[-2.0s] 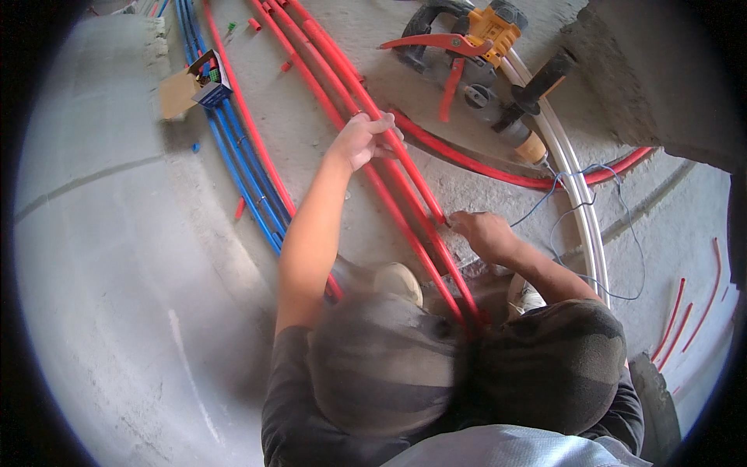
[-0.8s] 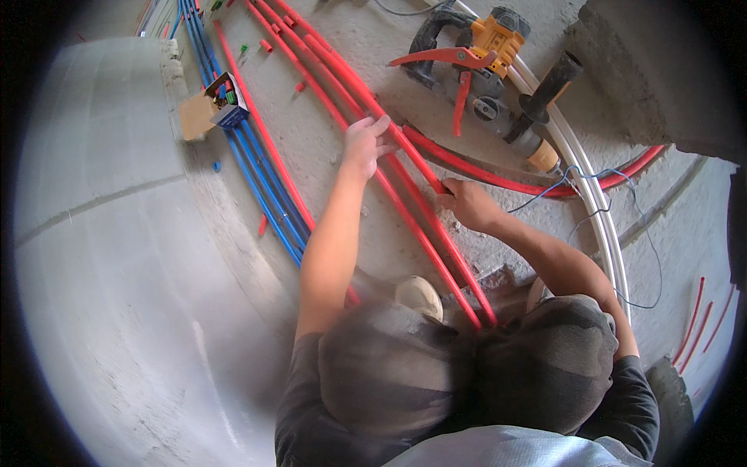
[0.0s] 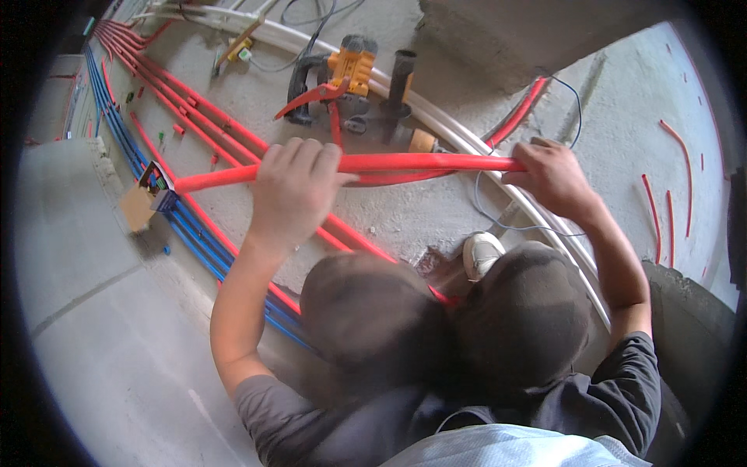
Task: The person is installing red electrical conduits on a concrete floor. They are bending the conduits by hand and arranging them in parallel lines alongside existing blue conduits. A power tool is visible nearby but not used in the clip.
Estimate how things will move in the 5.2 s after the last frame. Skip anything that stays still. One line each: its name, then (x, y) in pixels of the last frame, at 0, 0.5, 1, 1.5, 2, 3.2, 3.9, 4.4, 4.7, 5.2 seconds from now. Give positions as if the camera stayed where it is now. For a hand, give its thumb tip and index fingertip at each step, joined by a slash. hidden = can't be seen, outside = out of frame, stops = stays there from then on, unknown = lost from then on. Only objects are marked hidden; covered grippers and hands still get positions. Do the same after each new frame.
red conduit piece: (368, 162) (523, 179) (485, 249) (519, 268) (539, 252) (579, 201) (585, 210) (592, 213) (494, 240) (457, 226)
left hand: (339, 173)/(331, 155) (356, 205)/(293, 190) (322, 335)/(287, 336) (383, 419)/(366, 426) (444, 400)/(418, 411) (531, 263)/(492, 322) (558, 245)/(518, 304) (503, 271)/(468, 299) (445, 250)/(443, 295) (416, 248)/(422, 283)
right hand: (505, 180)/(518, 165) (611, 197)/(620, 187) (591, 223)/(595, 211) (606, 232)/(611, 223) (625, 234)/(626, 234) (638, 282)/(629, 289) (625, 320)/(613, 328) (633, 272)/(630, 279) (574, 208)/(574, 204) (543, 201)/(547, 202)

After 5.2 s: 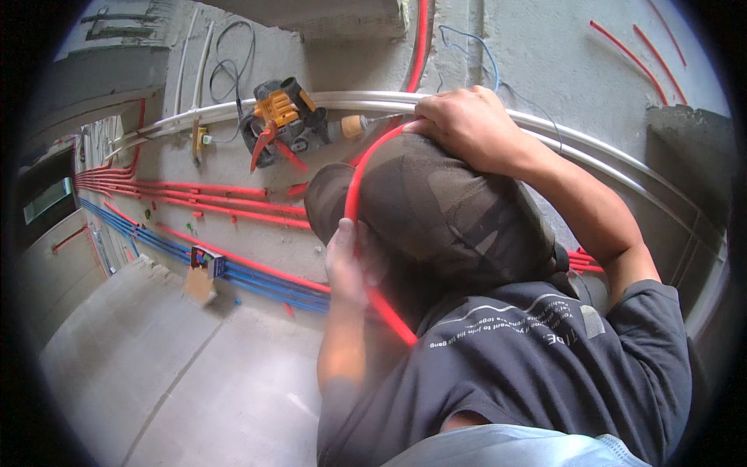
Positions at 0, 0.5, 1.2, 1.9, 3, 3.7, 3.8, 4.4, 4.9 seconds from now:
red conduit piece: (354, 193) (385, 158) (417, 147) (461, 132) (365, 114) (320, 219) (312, 216) (293, 200) (295, 200)
left hand: (339, 221)/(362, 241) (364, 234)/(369, 252) (372, 249)/(374, 264) (402, 178)/(407, 219) (297, 191)/(291, 174) (233, 212)/(243, 212) (228, 205)/(237, 207) (219, 183)/(227, 189) (233, 180)/(237, 184)
right hand: (415, 130)/(433, 124) (496, 117)/(507, 114) (497, 110)/(486, 125) (567, 159)/(543, 152) (482, 125)/(480, 137) (370, 179)/(368, 161) (360, 182)/(360, 164) (338, 181)/(343, 163) (339, 182)/(347, 167)

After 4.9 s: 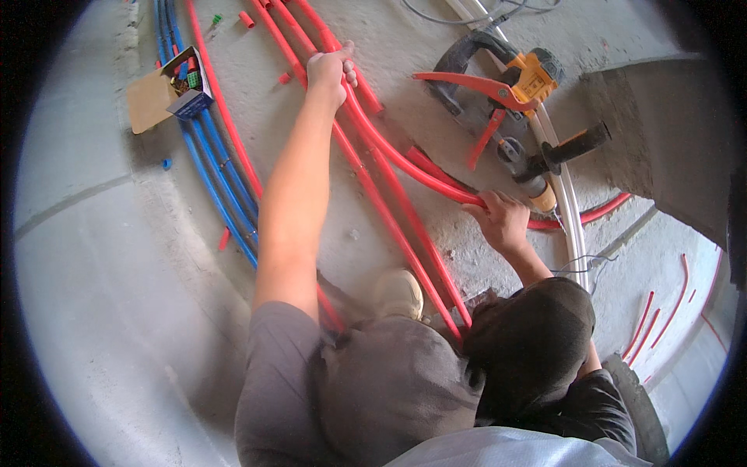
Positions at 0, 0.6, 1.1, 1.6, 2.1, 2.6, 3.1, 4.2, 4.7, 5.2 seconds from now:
red conduit piece: (398, 160) (408, 149) (396, 147) (406, 147) (413, 151) (414, 152) (529, 239) (540, 283) (423, 174) (419, 153)
left hand: (351, 44)/(347, 53) (342, 30)/(338, 47) (350, 51)/(343, 59) (356, 47)/(347, 57) (357, 52)/(349, 62) (346, 54)/(342, 66) (426, 111)/(446, 182) (492, 211)/(492, 257) (369, 81)/(371, 85) (372, 71)/(363, 80)
right hand: (465, 209)/(483, 203) (477, 210)/(495, 207) (456, 197)/(470, 190) (490, 201)/(492, 183) (508, 199)/(508, 185) (506, 209)/(507, 193) (563, 261)/(577, 238) (555, 300)/(571, 297) (505, 238)/(513, 225) (503, 206)/(507, 188)

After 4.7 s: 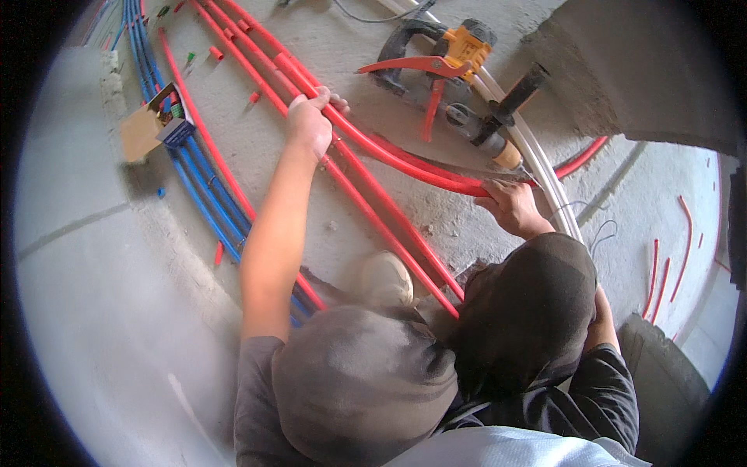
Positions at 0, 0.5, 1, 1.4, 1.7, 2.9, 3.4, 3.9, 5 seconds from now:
red conduit piece: (385, 155) (381, 140) (383, 145) (376, 141) (376, 137) (460, 199) (425, 223) (391, 149) (378, 133)
left hand: (322, 84)/(325, 87) (326, 77)/(320, 86) (325, 79)/(313, 87) (323, 78)/(316, 88) (320, 74)/(314, 86) (299, 104)/(323, 154) (284, 158)/(316, 206) (336, 88)/(334, 92) (313, 70)/(310, 82)
right hand: (481, 203)/(486, 189) (473, 173)/(472, 155) (464, 180)/(464, 162) (467, 175)/(466, 157) (470, 172)/(464, 155) (531, 224)/(545, 198) (530, 239)/(543, 220) (466, 193)/(466, 173) (445, 164)/(443, 148)

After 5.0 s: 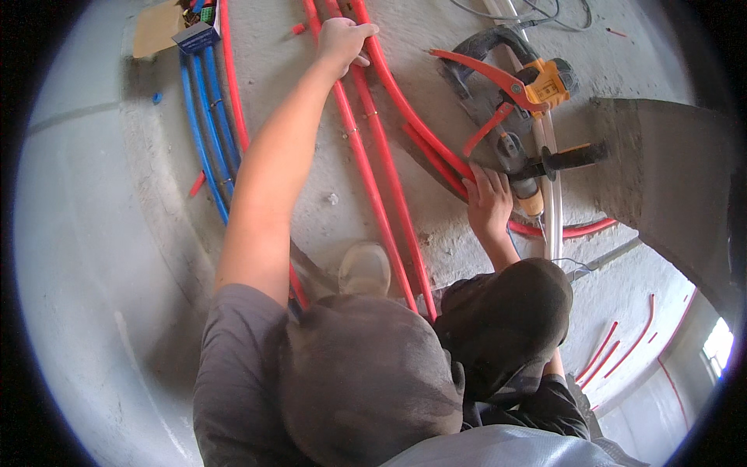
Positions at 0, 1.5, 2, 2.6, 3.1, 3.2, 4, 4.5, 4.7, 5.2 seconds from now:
red conduit piece: (416, 123) (410, 124) (513, 177) (537, 290) (528, 291) (529, 291) (415, 140) (418, 126) (413, 125) (412, 134)
left hand: (376, 28)/(367, 39) (367, 17)/(362, 30) (471, 94)/(467, 113) (488, 275)/(482, 243) (486, 286)/(467, 260) (486, 283)/(468, 261) (375, 48)/(379, 60) (373, 26)/(367, 36) (369, 24)/(359, 36) (370, 26)/(359, 36)
right hand: (467, 181)/(473, 165) (456, 178)/(462, 163) (533, 219)/(546, 195) (549, 304)/(574, 295) (533, 316)/(561, 321) (533, 315)/(560, 321) (458, 196)/(467, 180) (472, 191)/(478, 175) (467, 188)/(475, 173) (457, 195)/(469, 180)

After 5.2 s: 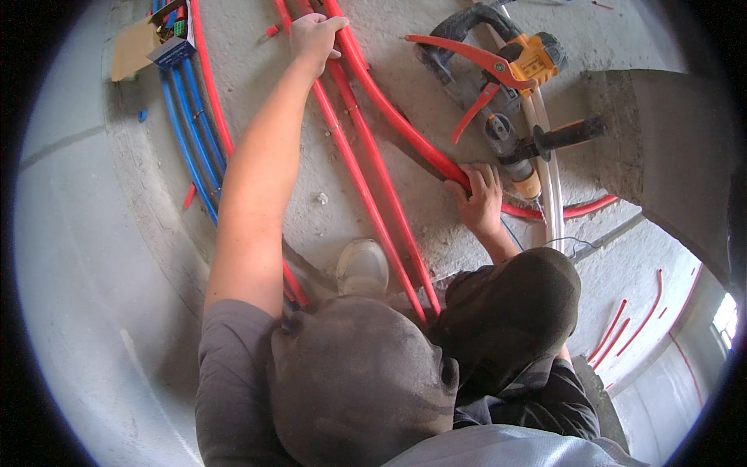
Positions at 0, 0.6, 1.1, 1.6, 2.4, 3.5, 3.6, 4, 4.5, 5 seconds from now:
red conduit piece: (398, 124) (395, 120) (402, 114) (409, 122) (397, 126) (407, 131) (422, 134) (552, 240) (533, 284) (524, 264)
left hand: (345, 18)/(334, 30) (346, 20)/(338, 28) (345, 20)/(336, 33) (344, 18)/(337, 27) (341, 18)/(335, 24) (364, 29)/(359, 34) (367, 33)/(363, 37) (493, 107)/(493, 148) (445, 204)/(416, 248) (449, 181)/(423, 218)
right hand: (452, 182)/(462, 166) (454, 181)/(461, 167) (468, 172)/(475, 159) (449, 178)/(468, 158) (447, 181)/(457, 166) (489, 202)/(499, 188) (499, 209)/(509, 195) (562, 272)/(585, 259) (538, 305)/(564, 301) (538, 288)/(564, 287)

